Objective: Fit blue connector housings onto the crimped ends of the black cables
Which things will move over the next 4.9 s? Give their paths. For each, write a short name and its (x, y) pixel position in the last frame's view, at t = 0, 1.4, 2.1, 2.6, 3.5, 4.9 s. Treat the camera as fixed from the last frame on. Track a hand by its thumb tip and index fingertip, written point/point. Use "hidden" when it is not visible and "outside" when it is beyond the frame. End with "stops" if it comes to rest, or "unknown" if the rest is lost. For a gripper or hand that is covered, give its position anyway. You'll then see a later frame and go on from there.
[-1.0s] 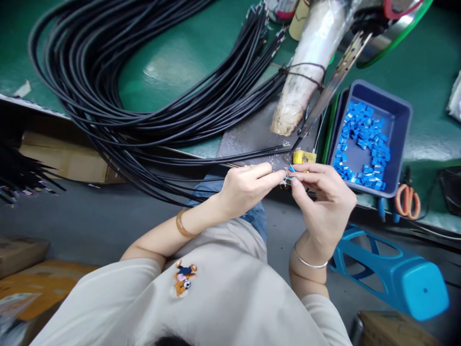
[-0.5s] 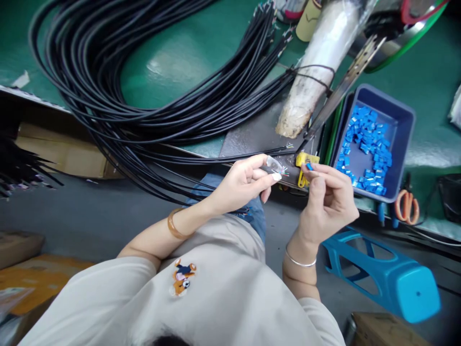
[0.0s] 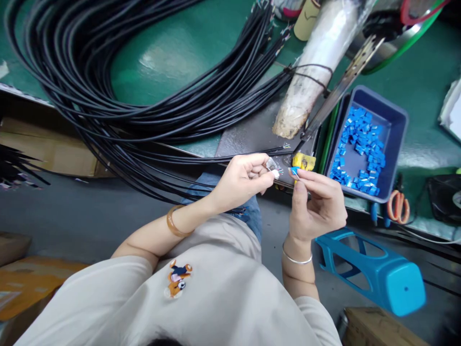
black cable with stripped end: (256, 170) (262, 160) (264, 160) (264, 162) (265, 161) (265, 166)
small blue connector: (295, 171) (295, 159) (297, 159) (295, 160) (295, 162) (292, 166)
left hand: (286, 179)/(270, 182) (284, 159)/(272, 171) (284, 158)/(276, 170) (283, 162)/(275, 170) (284, 164)/(272, 171) (279, 172)/(275, 176)
right hand: (294, 182)/(297, 180) (290, 176)/(290, 181) (286, 176)/(286, 180) (291, 174)/(293, 181) (288, 176)/(290, 181) (292, 173)/(292, 172)

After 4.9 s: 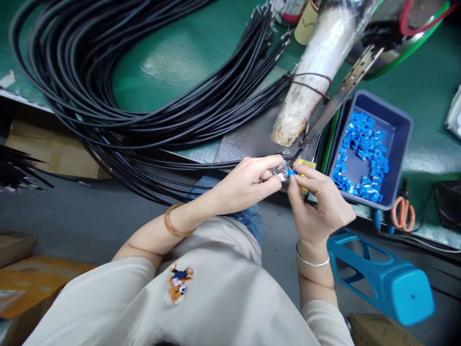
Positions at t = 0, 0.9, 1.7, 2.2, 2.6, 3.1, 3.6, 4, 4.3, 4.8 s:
black cable with stripped end: (264, 173) (264, 170) (256, 181) (257, 187) (259, 185) (256, 175) (259, 174) (259, 170) stops
small blue connector: (291, 173) (290, 171) (295, 189) (293, 176) (299, 187) (290, 179) (290, 178) (289, 171) stops
thin silver solder wire: hidden hidden hidden (313, 155) (303, 162) (307, 159) (310, 155) (312, 152) stops
left hand: (278, 180)/(274, 184) (280, 176)/(272, 180) (286, 189)/(273, 199) (279, 188)/(284, 186) (290, 193)/(276, 202) (283, 179)/(276, 185) (283, 183)/(273, 190) (283, 174)/(278, 182) (283, 170)/(277, 178) (283, 170)/(275, 178)
right hand: (291, 180)/(291, 180) (287, 180)/(290, 183) (295, 187)/(301, 190) (290, 186)/(288, 187) (303, 192)/(302, 195) (295, 187)/(300, 185) (286, 182)/(288, 185) (288, 182)/(291, 180) stops

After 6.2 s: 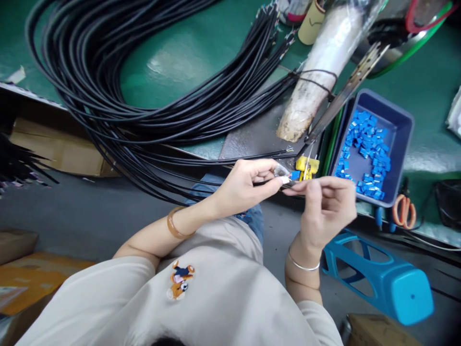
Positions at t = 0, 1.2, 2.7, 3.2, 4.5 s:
black cable with stripped end: (261, 182) (266, 169) (266, 171) (268, 166) (262, 186)
small blue connector: (295, 176) (297, 164) (294, 166) (299, 162) (297, 176)
thin silver solder wire: (309, 157) (315, 147) hidden hidden hidden
left hand: (288, 182)/(284, 186) (287, 167)/(281, 175) (283, 170)/(282, 175) (287, 165)/(288, 171) (277, 186)/(278, 189)
right hand: (306, 181)/(308, 185) (295, 175)/(297, 175) (292, 174)/(295, 171) (294, 172)/(295, 170) (289, 187)/(290, 186)

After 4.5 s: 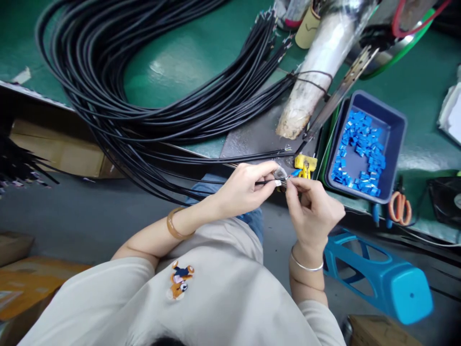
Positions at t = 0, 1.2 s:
black cable with stripped end: (262, 183) (263, 167)
left hand: (277, 183)/(278, 186) (289, 170)/(281, 176)

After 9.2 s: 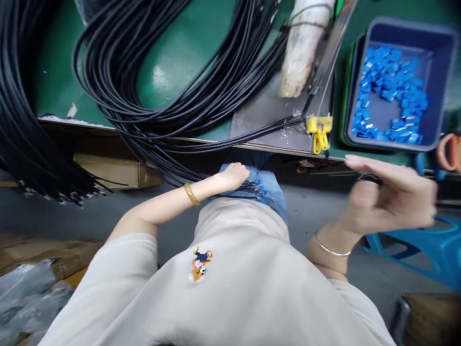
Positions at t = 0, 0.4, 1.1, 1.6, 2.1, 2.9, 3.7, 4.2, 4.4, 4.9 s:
black cable with stripped end: (232, 181) (259, 174) (260, 171) hidden hidden hidden hidden hidden hidden hidden
small blue connector: (259, 181) (280, 176) (292, 166) hidden hidden hidden hidden hidden hidden hidden
black cable with stripped end: (267, 131) (267, 131) (252, 116) (270, 143) (271, 140) (275, 147) (257, 143) (259, 131) (262, 130) (268, 135)
small blue connector: hidden hidden hidden hidden (375, 112) (313, 131) hidden hidden hidden hidden
small blue connector: hidden hidden hidden hidden hidden hidden hidden (379, 117) (358, 126) (306, 131)
thin silver solder wire: hidden (331, 79) (393, 64) (394, 52) (376, 62) hidden hidden (387, 65) (362, 77) (325, 101)
left hand: (242, 177)/(242, 182) (273, 177)/(263, 182) (271, 106)/(272, 108) (289, 140)/(293, 141) (293, 142)/(290, 143) (301, 148)/(296, 154) (282, 143)/(281, 155) (302, 128)/(285, 137) (304, 130)/(285, 139) (304, 132)/(286, 140)
right hand: (344, 174)/(349, 153) (306, 148)/(306, 145) (386, 119)/(391, 120) (386, 100)/(391, 100) (375, 113)/(386, 114) (323, 134)/(327, 135) (374, 113)/(385, 113) (377, 118)/(387, 116) (364, 119)/(376, 119) (309, 141)/(312, 140)

